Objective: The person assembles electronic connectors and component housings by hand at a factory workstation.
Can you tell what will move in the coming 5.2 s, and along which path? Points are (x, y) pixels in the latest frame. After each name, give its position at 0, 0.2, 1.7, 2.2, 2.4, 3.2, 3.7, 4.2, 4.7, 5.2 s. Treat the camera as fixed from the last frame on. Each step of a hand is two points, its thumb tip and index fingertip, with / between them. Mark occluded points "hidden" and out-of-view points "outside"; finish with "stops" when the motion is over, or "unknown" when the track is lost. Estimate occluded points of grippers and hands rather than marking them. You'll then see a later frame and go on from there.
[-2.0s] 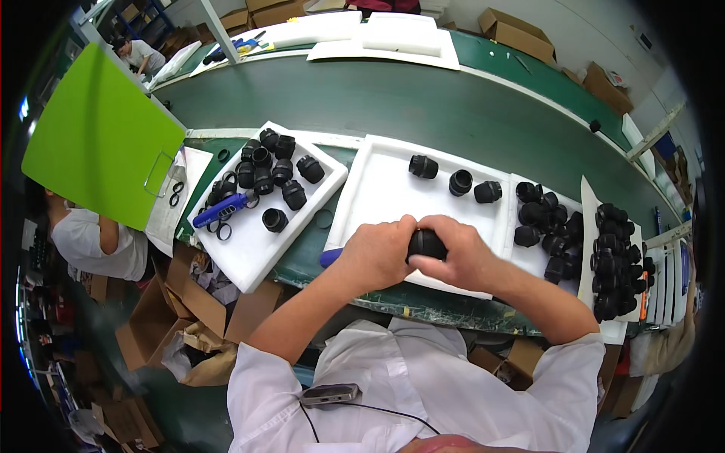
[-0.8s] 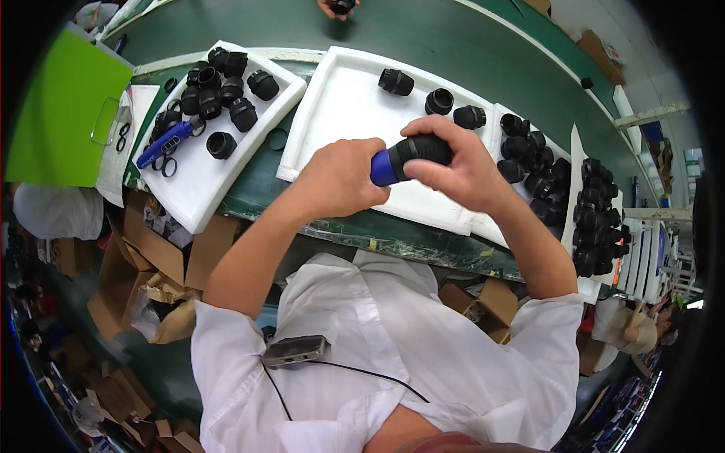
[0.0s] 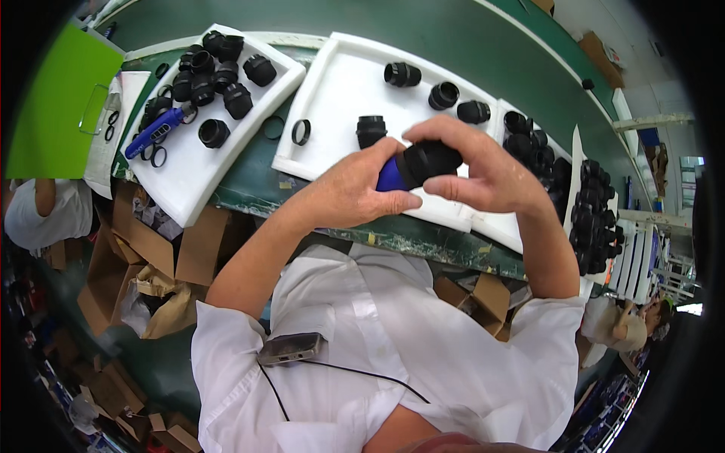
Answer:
blue microphone body: (368, 187) (370, 187) (369, 189) (373, 190) (374, 187) (370, 181) (367, 178) (361, 176) (352, 169) (350, 162)
black mesh microphone head: (431, 161) (433, 159) (438, 166) (442, 168) (443, 163) (441, 157) (443, 156) (437, 174) (432, 173) (428, 175)
left hand: (418, 206)/(403, 162) (420, 207)/(402, 162) (425, 206)/(408, 164) (430, 209)/(412, 171) (430, 199)/(414, 161) (421, 192)/(404, 158) (422, 178)/(406, 154) (405, 185)/(402, 165) (400, 178)/(396, 160) (387, 173)/(390, 167)
right hand: (430, 193)/(413, 141) (431, 192)/(419, 133) (438, 182)/(427, 145) (439, 192)/(428, 147) (444, 184)/(436, 139) (436, 166)/(434, 145) (431, 162)/(439, 141) (432, 198)/(428, 148) (423, 195)/(422, 151) (421, 195)/(430, 173)

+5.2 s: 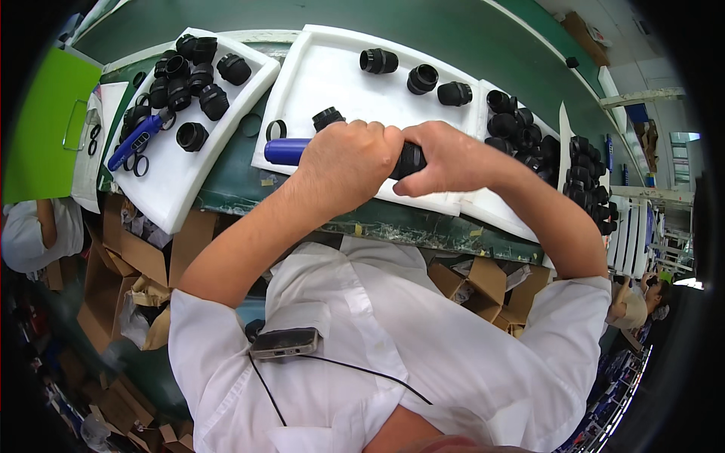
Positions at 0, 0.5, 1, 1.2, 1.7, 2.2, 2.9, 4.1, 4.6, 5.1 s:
blue microphone body: (331, 153) (305, 97) (295, 102) (279, 104) (271, 125) (284, 116) (291, 121) (328, 113) (255, 129) (295, 126)
black mesh microphone head: (412, 160) (385, 141) (368, 137) (356, 140) (354, 165) (352, 160) (358, 163) (377, 152) (316, 162) (368, 161)
left hand: (370, 161)/(372, 155) (321, 62)/(320, 67) (276, 54)/(283, 63) (275, 62)/(264, 65) (263, 94)/(254, 99) (272, 60)/(265, 70) (279, 76)/(270, 84) (295, 69)/(291, 69) (261, 90)/(257, 89) (292, 87)/(283, 91)
right hand: (406, 181)/(414, 158) (368, 149)/(389, 130) (350, 146)/(370, 120) (339, 146)/(357, 122) (336, 177)/(346, 145) (333, 173)/(346, 143) (339, 180)/(349, 150) (348, 168)/(354, 134) (329, 183)/(329, 161) (353, 181)/(347, 152)

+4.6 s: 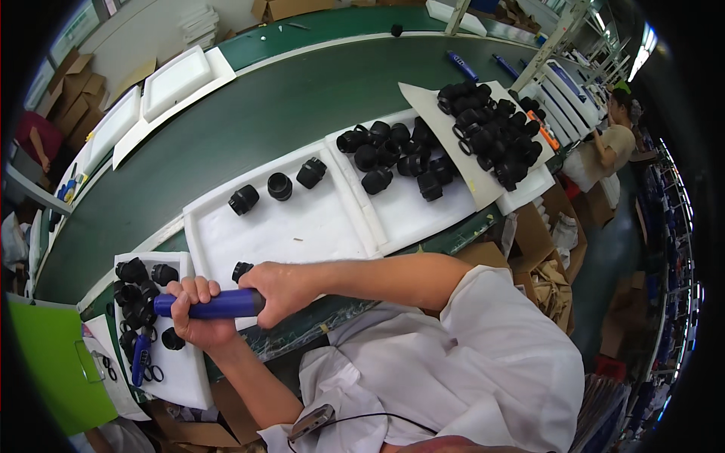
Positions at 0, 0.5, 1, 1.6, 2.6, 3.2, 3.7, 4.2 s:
blue microphone body: (210, 305) (233, 284) (233, 282) (208, 292) (234, 134) (214, 131) (226, 129) (190, 140)
black mesh microphone head: (263, 300) (293, 275) (294, 274) (265, 288) (272, 126) (246, 110) (250, 113) (216, 124)
blue microphone body: (461, 66) (461, 66) (461, 66) (461, 66) hidden (449, 71) (405, 31) (228, 129)
left hand: (182, 297)/(180, 296) (193, 287)/(192, 291) (193, 295)/(193, 296) (189, 289)/(186, 292) (230, 349)/(227, 351) (206, 131)/(198, 116) (208, 142)/(209, 123) (168, 190)/(149, 156)
right hand: (268, 320)/(260, 303) (277, 311)/(264, 290) (278, 313)/(265, 292) (276, 310)/(263, 298) (447, 63)/(446, 57) (466, 86)/(468, 85) (431, 43)/(433, 41) (286, 118)/(269, 103)

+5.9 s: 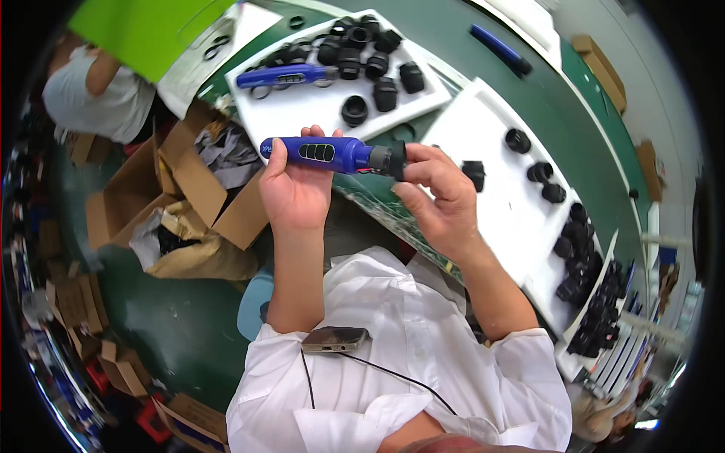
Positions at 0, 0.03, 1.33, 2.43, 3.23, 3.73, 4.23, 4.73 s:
blue microphone body: (326, 154) (336, 153) (475, 217) (447, 216) (459, 244) (452, 245) (448, 239) (444, 234)
black mesh microphone head: (472, 176) (472, 176) (472, 176) (476, 172) (510, 246) (504, 250) (508, 247) (512, 245)
black plastic ring: (398, 160) (405, 162) (498, 216) (451, 210) hidden hidden hidden hidden
left hand: (270, 141)/(296, 132) (281, 140)/(305, 131) (451, 224)/(451, 206) (458, 230)/(453, 189) (476, 265)/(490, 225) (471, 269)/(475, 232) (473, 269)/(476, 238) (488, 262)/(486, 235)
right hand: (402, 187)/(409, 174) (406, 190)/(416, 177) (485, 231)/(497, 200) (467, 176)/(483, 165) (503, 264)/(504, 228) (494, 267)/(499, 232) (495, 270)/(501, 237) (502, 252)/(504, 233)

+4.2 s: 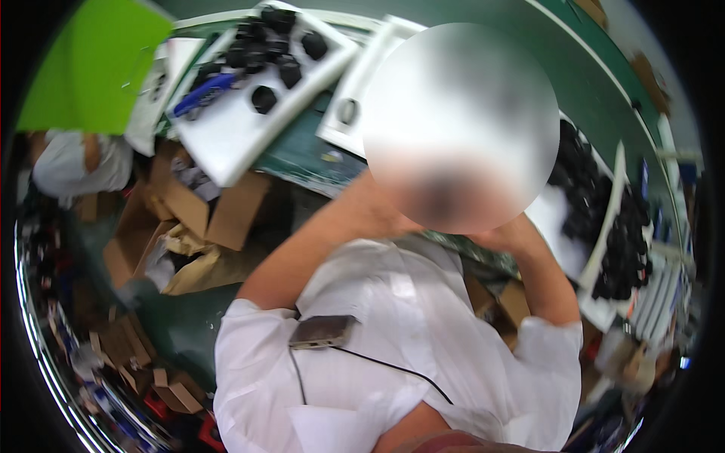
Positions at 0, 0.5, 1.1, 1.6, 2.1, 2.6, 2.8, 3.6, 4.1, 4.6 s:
blue microphone body: (389, 197) (385, 193) (379, 191) (358, 181) (386, 192) (392, 184) (394, 185) (405, 181) (398, 196) (405, 188)
black mesh microphone head: (455, 188) (466, 183) (443, 185) (440, 178) (447, 195) (461, 184) (464, 180) (462, 167) (466, 165) (469, 161)
left hand: (428, 223)/(423, 187) (445, 212)/(432, 181) (427, 210)/(421, 183) (418, 201)/(411, 174) (431, 221)/(428, 185) (435, 208)/(430, 174) (441, 207)/(434, 169) (437, 201)/(423, 167) (438, 215)/(439, 194) (448, 206)/(442, 174)
right hand: (442, 220)/(441, 180) (456, 197)/(460, 174) (443, 202)/(443, 166) (432, 193)/(435, 151) (454, 221)/(442, 178) (460, 196)/(462, 163) (457, 184)/(461, 160) (460, 157)/(460, 167) (471, 188)/(457, 144) (467, 159)/(481, 165)

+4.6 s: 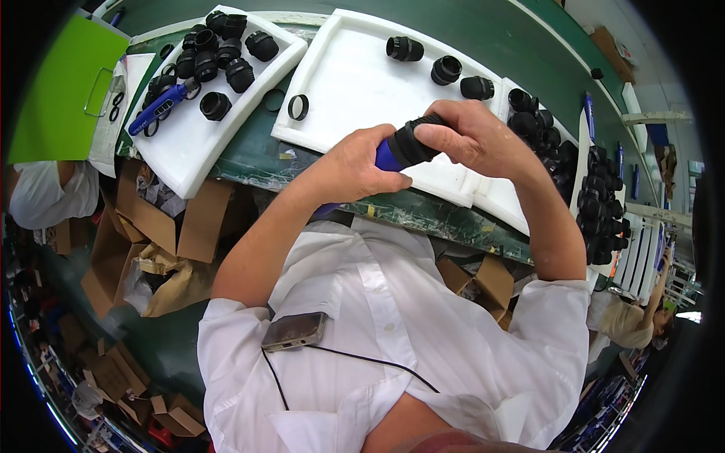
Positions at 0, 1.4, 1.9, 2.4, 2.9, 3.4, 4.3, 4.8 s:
black mesh microphone head: (420, 138) (418, 138) (417, 143) (421, 143) (418, 155) (427, 148) stops
left hand: (405, 187)/(396, 157) (419, 180)/(398, 146) (412, 186)/(395, 155) (404, 175)/(387, 148) (392, 187)/(383, 164) (408, 191)/(395, 157) (406, 172)/(394, 149) (394, 171)/(387, 149)
right hand: (417, 135)/(435, 142) (424, 154)/(416, 121) (414, 167)/(408, 130) (408, 159)/(421, 138) (418, 185)/(404, 140) (427, 180)/(417, 129) (422, 169)/(424, 120) (421, 170)/(419, 137)

